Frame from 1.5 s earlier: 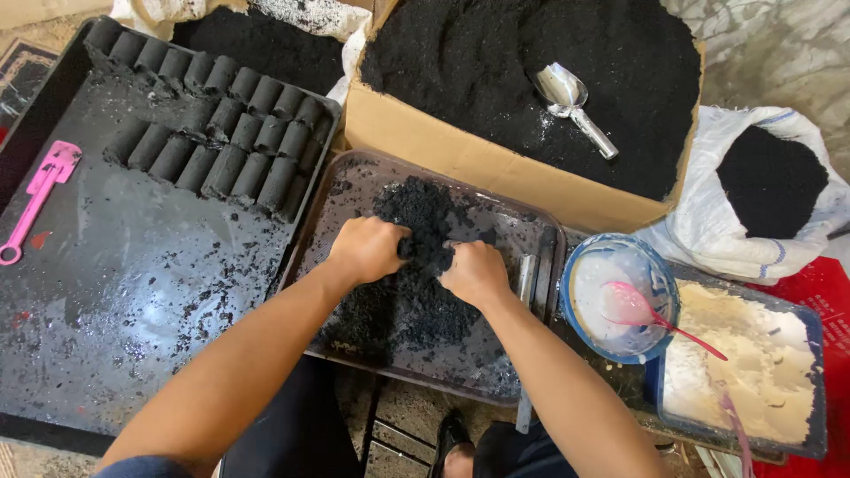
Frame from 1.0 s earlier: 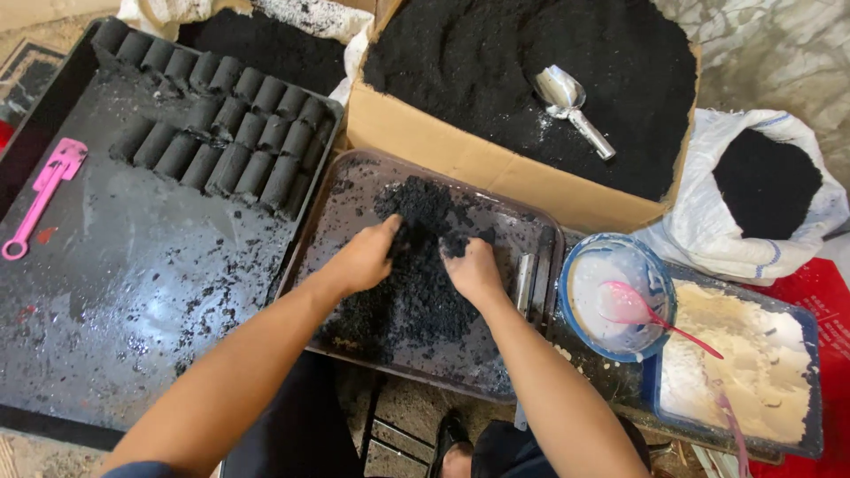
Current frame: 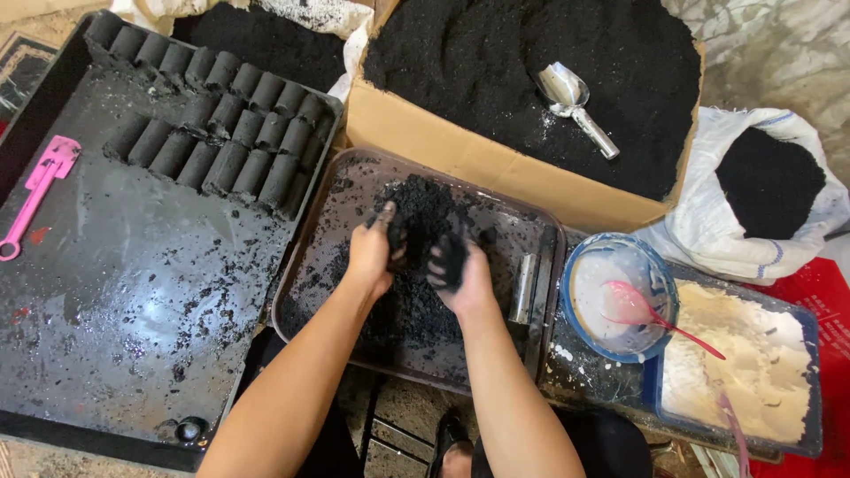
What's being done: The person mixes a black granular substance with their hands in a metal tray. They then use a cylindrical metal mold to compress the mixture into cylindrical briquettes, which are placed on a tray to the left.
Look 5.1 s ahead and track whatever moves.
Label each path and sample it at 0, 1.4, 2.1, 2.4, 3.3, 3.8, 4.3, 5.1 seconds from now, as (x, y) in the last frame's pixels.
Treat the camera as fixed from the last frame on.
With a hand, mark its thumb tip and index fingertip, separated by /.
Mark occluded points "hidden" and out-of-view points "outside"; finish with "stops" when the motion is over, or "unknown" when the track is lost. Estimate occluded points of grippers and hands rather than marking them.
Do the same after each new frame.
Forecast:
left hand: (393, 203)/(400, 225) (393, 207)/(404, 232) (377, 207)/(392, 225) (396, 211)/(397, 241) (400, 201)/(398, 226) (421, 218)/(421, 216) (425, 239)/(420, 218) (387, 242)/(414, 218)
right hand: (448, 227)/(453, 248) (461, 224)/(444, 232) (476, 235)/(466, 247) (463, 229)/(463, 251) (446, 227)/(447, 248) (440, 249)/(435, 241) (441, 261)/(435, 245) (462, 263)/(446, 227)

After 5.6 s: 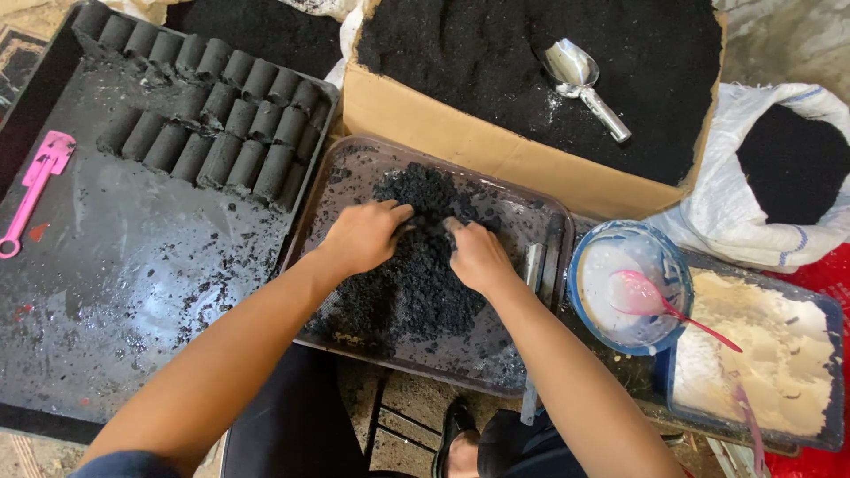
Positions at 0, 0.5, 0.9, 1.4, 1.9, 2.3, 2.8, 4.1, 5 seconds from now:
left hand: (391, 231)/(411, 212) (408, 310)/(408, 220) (392, 256)/(412, 225) (393, 225)/(416, 200) (389, 235)/(406, 209) (399, 231)/(423, 202) (414, 292)/(366, 216) (412, 265)/(373, 207) (427, 195)/(402, 167)
right hand: (459, 252)/(446, 227) (408, 291)/(418, 219) (445, 268)/(431, 225) (457, 253)/(449, 229) (467, 256)/(462, 236) (452, 267)/(441, 219) (489, 231)/(493, 226) (471, 261)/(488, 247) (470, 221)/(477, 213)

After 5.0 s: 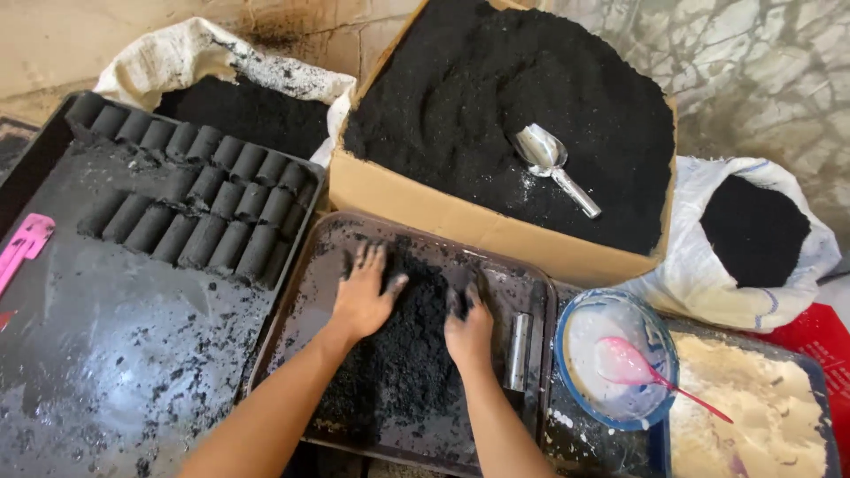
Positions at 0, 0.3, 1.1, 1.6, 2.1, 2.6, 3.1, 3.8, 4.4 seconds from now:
pile of damp black granular mixture: (408, 336) (410, 341) (403, 339) (395, 333) (399, 322) (402, 317) (410, 315) (396, 309) (402, 326)
left hand: (411, 275)/(386, 246) (420, 280)/(410, 250) (353, 420)/(377, 308) (366, 378)/(387, 299) (356, 399)/(371, 314) (404, 331)/(362, 278) (400, 329)/(373, 275) (400, 333)/(392, 341) (357, 388)/(325, 347)
right hand: (455, 297)/(461, 287) (443, 287)/(448, 279) (463, 411)/(447, 332) (407, 377)/(411, 309) (406, 395)/(417, 342) (434, 335)/(431, 324) (401, 326)/(405, 316) (415, 332)/(424, 301) (460, 405)/(495, 363)

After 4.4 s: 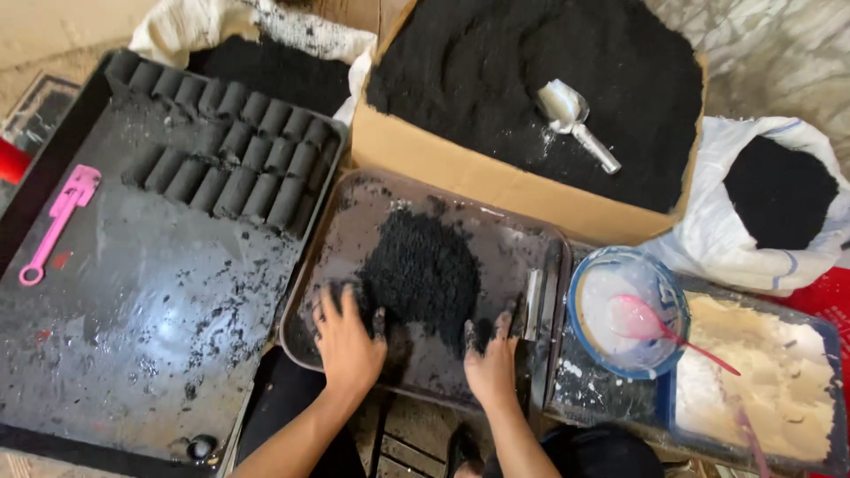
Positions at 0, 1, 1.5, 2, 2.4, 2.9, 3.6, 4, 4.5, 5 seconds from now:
left hand: (379, 326)/(350, 288) (375, 352)/(354, 272) (399, 350)/(350, 274) (407, 281)/(366, 253) (398, 244)/(378, 210) (406, 227)/(398, 202) (411, 205)/(414, 192) (412, 217)/(414, 197) (395, 215)/(404, 193) (401, 230)/(408, 208)
right hand: (475, 346)/(509, 310) (463, 368)/(483, 298) (482, 367)/(506, 326) (439, 299)/(470, 285) (460, 280)/(477, 270) (457, 274)/(462, 266) (444, 205)/(438, 205) (444, 228)/(449, 246) (466, 227)/(450, 216) (469, 259)/(463, 254)

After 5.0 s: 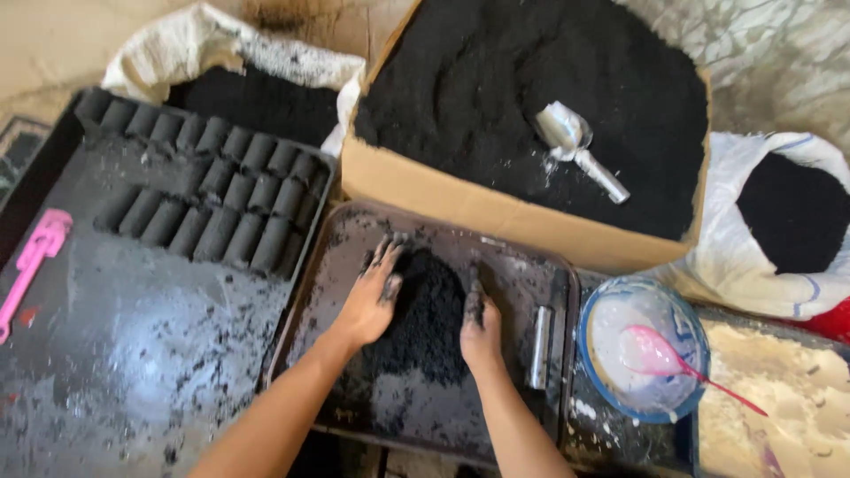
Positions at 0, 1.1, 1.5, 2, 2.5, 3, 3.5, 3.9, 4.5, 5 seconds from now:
left hand: (396, 275)/(404, 248) (375, 323)/(355, 293) (391, 317)/(363, 289) (384, 346)/(354, 307) (398, 350)/(362, 308) (394, 353)/(366, 313) (393, 355)/(366, 315) (400, 362)/(368, 322) (396, 363)/(369, 322) (410, 359)/(383, 320)
right hand: (471, 299)/(464, 291) (478, 350)/(491, 328) (448, 330)/(471, 312) (465, 394)/(482, 357) (453, 401)/(485, 362) (474, 384)/(492, 341) (462, 392)/(475, 357) (463, 402)/(476, 365) (487, 422)/(493, 371) (488, 387)/(489, 352)

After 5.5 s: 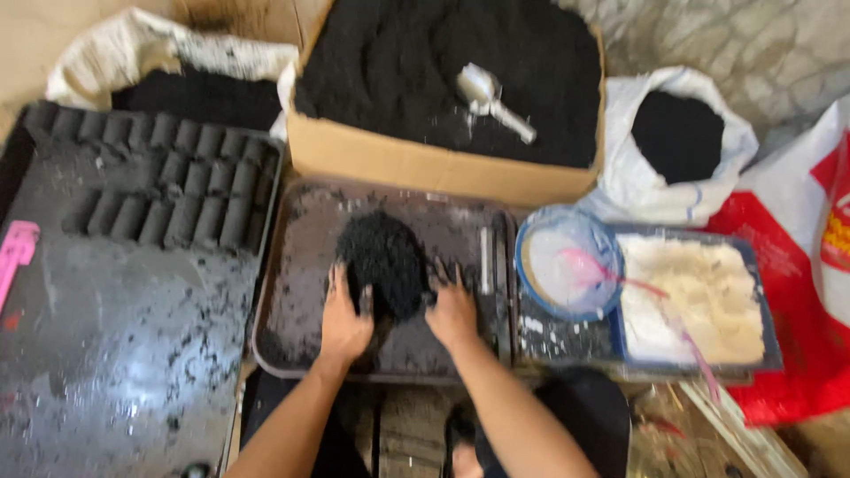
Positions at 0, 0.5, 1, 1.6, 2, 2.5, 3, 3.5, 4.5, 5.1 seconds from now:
left hand: (370, 290)/(343, 263) (365, 287)/(340, 259) (357, 286)/(333, 258) (355, 291)/(335, 261) (353, 291)/(335, 261) (352, 291)/(335, 262) (351, 293)/(334, 261) (353, 289)/(336, 260) (347, 290)/(340, 240) (380, 294)/(336, 262)
right hand: (430, 308)/(435, 293) (435, 314)/(437, 306) (376, 287)/(405, 249) (405, 287)/(401, 263) (413, 242)/(407, 241) (391, 259)/(392, 240) (397, 263)/(389, 240) (393, 261)/(392, 249) (393, 269)/(378, 249) (409, 285)/(407, 258)

